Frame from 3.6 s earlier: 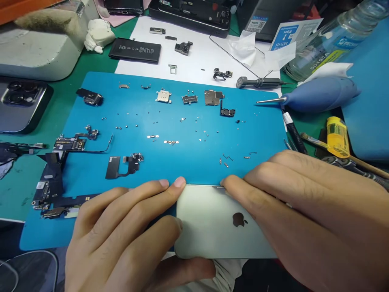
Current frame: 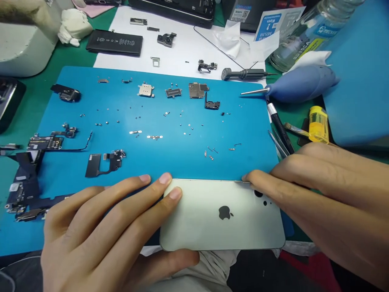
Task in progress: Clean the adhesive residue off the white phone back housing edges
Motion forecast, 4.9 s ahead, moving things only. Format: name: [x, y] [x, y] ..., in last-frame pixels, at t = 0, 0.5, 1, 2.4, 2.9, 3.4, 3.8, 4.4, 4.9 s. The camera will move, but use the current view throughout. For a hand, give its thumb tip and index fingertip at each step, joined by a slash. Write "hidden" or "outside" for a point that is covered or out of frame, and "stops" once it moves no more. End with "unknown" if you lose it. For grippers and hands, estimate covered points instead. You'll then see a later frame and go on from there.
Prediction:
white phone back housing: [222, 215] [218, 215] [213, 212] [212, 212] [209, 211] [209, 210] [204, 210] stops
small metal scraper blade: hidden [214, 181] [212, 179] hidden [196, 178] [203, 177] [192, 177] [182, 178] [181, 178]
left hand: [192, 243]/[180, 200] [224, 247]/[200, 204] [185, 226]/[153, 218] [187, 228]/[160, 220] [182, 230]/[158, 220] [187, 228]/[160, 216] [189, 230]/[160, 212] [189, 232]/[161, 206] [191, 238]/[158, 209]

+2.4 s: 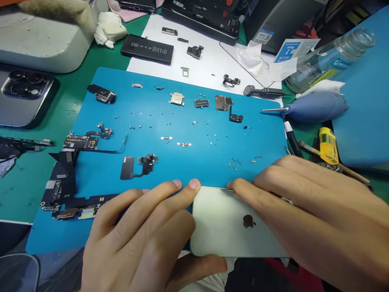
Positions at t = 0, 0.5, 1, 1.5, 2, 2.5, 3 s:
white phone back housing: [241, 222] [239, 221] [240, 221] [237, 221] [233, 223] [232, 222] [243, 223]
small metal scraper blade: hidden [220, 188] [230, 188] [218, 187] [209, 187] [208, 187] [236, 190]
left hand: [214, 236]/[189, 227] [211, 238]/[188, 227] [218, 237]/[191, 223] [223, 239]/[191, 220] [218, 240]/[191, 213] [221, 246]/[189, 216] [220, 256]/[189, 219]

